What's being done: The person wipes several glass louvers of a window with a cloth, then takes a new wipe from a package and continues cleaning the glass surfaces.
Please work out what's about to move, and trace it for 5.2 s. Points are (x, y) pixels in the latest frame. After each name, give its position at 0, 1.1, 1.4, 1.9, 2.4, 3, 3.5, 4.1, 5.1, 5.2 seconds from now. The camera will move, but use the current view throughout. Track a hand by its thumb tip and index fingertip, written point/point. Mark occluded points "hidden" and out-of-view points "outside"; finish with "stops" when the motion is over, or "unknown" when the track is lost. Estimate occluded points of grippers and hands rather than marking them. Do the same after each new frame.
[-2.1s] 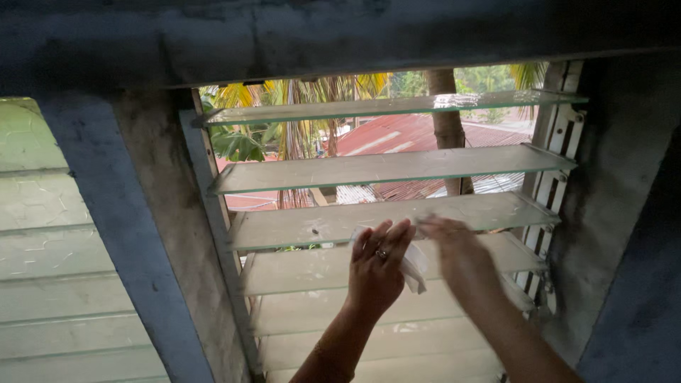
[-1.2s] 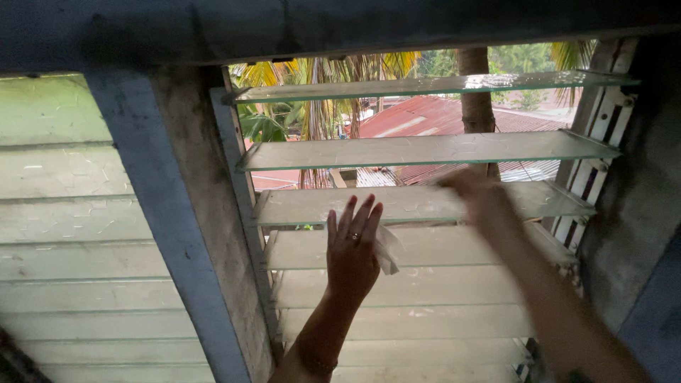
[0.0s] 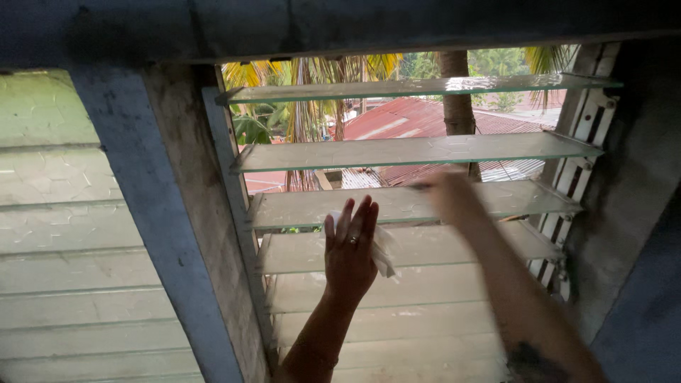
white wipe: (379, 252) (373, 256) (367, 267) (410, 238) (503, 245) (513, 197) (424, 200) (494, 194) (299, 202) (312, 214)
small dirty crumpled wipe: (421, 185) (408, 200) (418, 175) hidden hidden hidden hidden hidden hidden hidden
left hand: (368, 236)/(372, 204) (358, 243)/(358, 206) (349, 245)/(353, 230) (395, 237)/(394, 219) (432, 244)/(431, 241) (392, 238)/(379, 203) (382, 242)/(364, 202) (384, 241)/(372, 207) (327, 251)/(270, 213) (321, 256)/(264, 217)
right hand: (427, 188)/(415, 183) (421, 209)/(417, 203) (438, 184)/(427, 179) (421, 249)/(409, 214) (543, 220)/(522, 222) (499, 216)/(510, 193) (428, 214)/(424, 192) (495, 197)/(493, 192) (303, 232)/(292, 210) (324, 238)/(311, 224)

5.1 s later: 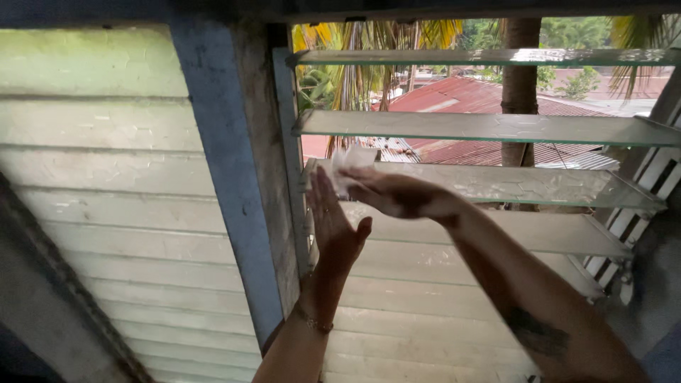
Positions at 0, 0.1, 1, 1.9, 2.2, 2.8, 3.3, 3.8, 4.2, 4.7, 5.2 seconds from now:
white wipe: (351, 168) (363, 180) (310, 179) (455, 166) (328, 176) (323, 172) (360, 183) (500, 163) (327, 159) (588, 166) (573, 174)
left hand: (375, 217)/(323, 177) (370, 222)/(317, 180) (344, 231)/(285, 193) (351, 225)/(298, 188) (353, 226)/(300, 189) (348, 230)/(295, 192) (356, 231)/(308, 189) (368, 222)/(323, 181) (368, 222)/(314, 182) (418, 228)/(391, 180) (442, 222)/(428, 183)
right hand: (354, 196)/(342, 176) (374, 204)/(360, 191) (325, 189)/(320, 196) (442, 186)/(452, 165) (330, 187)/(336, 172) (329, 185)/(319, 161) (373, 210)/(353, 182) (482, 189)/(485, 177) (319, 187)/(312, 171) (589, 187)/(588, 179) (585, 174)/(574, 166)

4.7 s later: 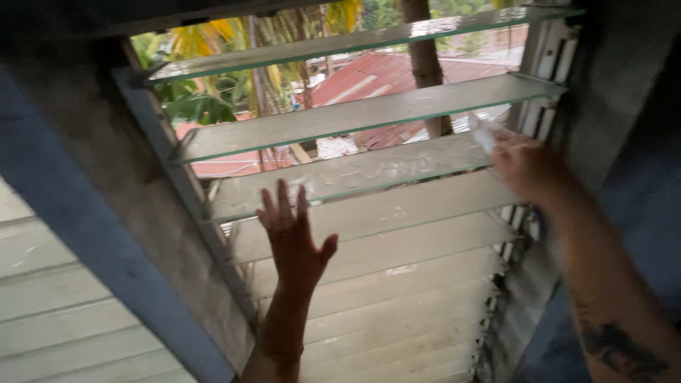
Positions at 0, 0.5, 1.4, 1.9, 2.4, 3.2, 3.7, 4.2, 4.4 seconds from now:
white wipe: (485, 134) (475, 142) (509, 195) (497, 150) (511, 160) (400, 176) (482, 173) (473, 169) (390, 169)
left hand: (340, 232)/(301, 189) (363, 221)/(341, 183) (359, 219)/(340, 185) stops
right hand: (490, 153)/(488, 146) (485, 141)/(475, 134) (537, 196)/(521, 186) (519, 140)/(511, 128) (542, 157)/(534, 136) (441, 168)/(425, 155) (524, 168)/(515, 140) (501, 166)/(492, 147) (414, 169)/(403, 157)

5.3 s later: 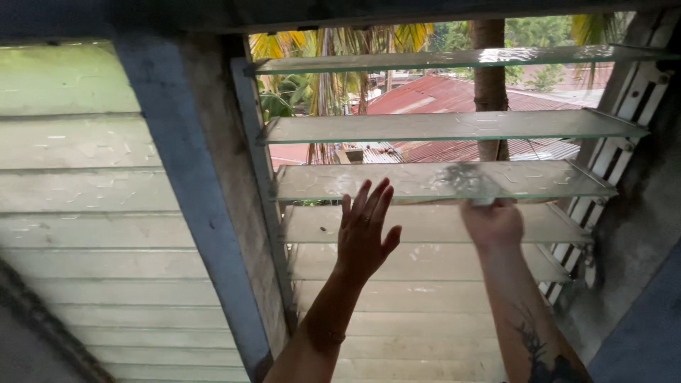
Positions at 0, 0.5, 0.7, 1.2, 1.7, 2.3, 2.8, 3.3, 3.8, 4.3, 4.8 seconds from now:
white wipe: (471, 184) (382, 186) (462, 183) (323, 183) (316, 183) (311, 188) (352, 231) (398, 240) (407, 216) (409, 170) (292, 163)
left hand: (400, 226)/(388, 187) (344, 219)/(319, 185) (343, 218)/(318, 185) (317, 220)/(300, 193) (312, 225)/(283, 197) (318, 234)/(274, 196) (323, 238)/(285, 206) (373, 231)/(384, 225) (418, 251)/(409, 218) (330, 215)/(318, 193) (324, 220)/(313, 196)
right hand: (496, 183)/(486, 168) (411, 185)/(389, 173) (490, 184)/(484, 170) (323, 195)/(317, 178) (332, 174)/(314, 168) (297, 198)/(297, 180) (365, 215)/(345, 216) (413, 226)/(400, 223) (429, 236)/(420, 216) (412, 186)/(413, 170) (303, 167)/(302, 168)

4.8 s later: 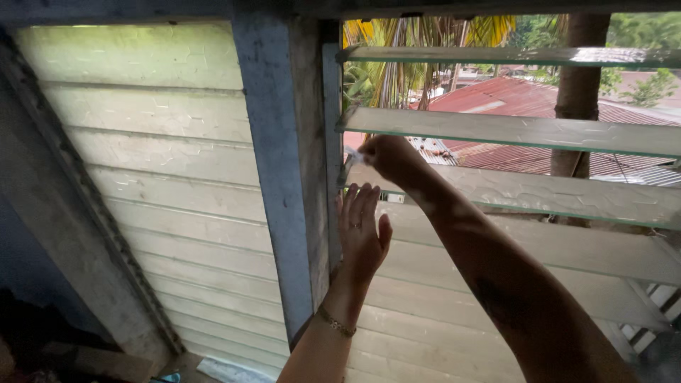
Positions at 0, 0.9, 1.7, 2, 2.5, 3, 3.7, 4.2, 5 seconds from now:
white wipe: (354, 155) (344, 175) (401, 190) (609, 205) outside (626, 176) (644, 167) (599, 196) (660, 207)
left hand: (384, 215)/(376, 190) (387, 217)/(375, 203) (403, 218)/(385, 189) (439, 218)/(431, 186) (450, 217)/(450, 185) (444, 213)/(445, 187) (445, 212)/(451, 189) (447, 212)/(451, 188) (442, 212)/(449, 186)
right hand: (366, 160)/(363, 161) (349, 171)/(342, 172) (426, 205)/(411, 191) (626, 215)/(624, 209) outside (627, 186)/(630, 189) (670, 186)/(664, 186) (627, 218)/(605, 198) (661, 207)/(665, 195)

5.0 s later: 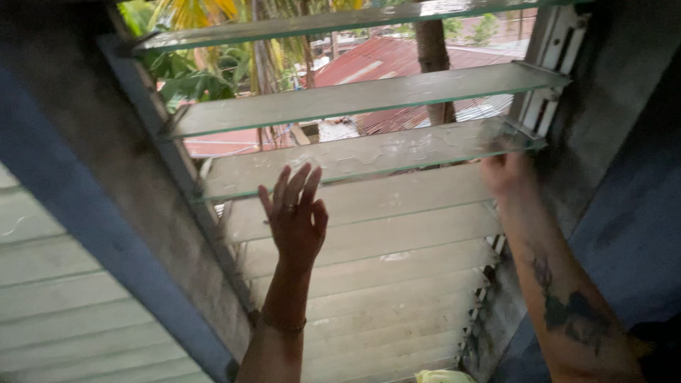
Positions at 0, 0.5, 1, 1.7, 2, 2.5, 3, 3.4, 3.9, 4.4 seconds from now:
white wipe: (498, 144) (507, 151) (441, 167) (378, 170) (501, 167) (353, 178) (379, 155) (258, 182) (227, 172) (374, 177)
left hand: (318, 198)/(318, 169) (318, 199)/(315, 172) (321, 200)/(318, 170) (321, 201)/(316, 170) (322, 200)/(317, 171) (322, 212)/(298, 172) (252, 214)/(234, 179) (242, 217)/(232, 183) stops
right hand: (499, 144)/(500, 133) (518, 152)/(523, 141) (453, 171)/(449, 167) (395, 176)/(384, 171) (509, 169)/(500, 163) (364, 186)/(357, 180) (375, 173)/(370, 165) (240, 195)/(220, 198) (237, 209)/(219, 191) (392, 181)/(378, 177)

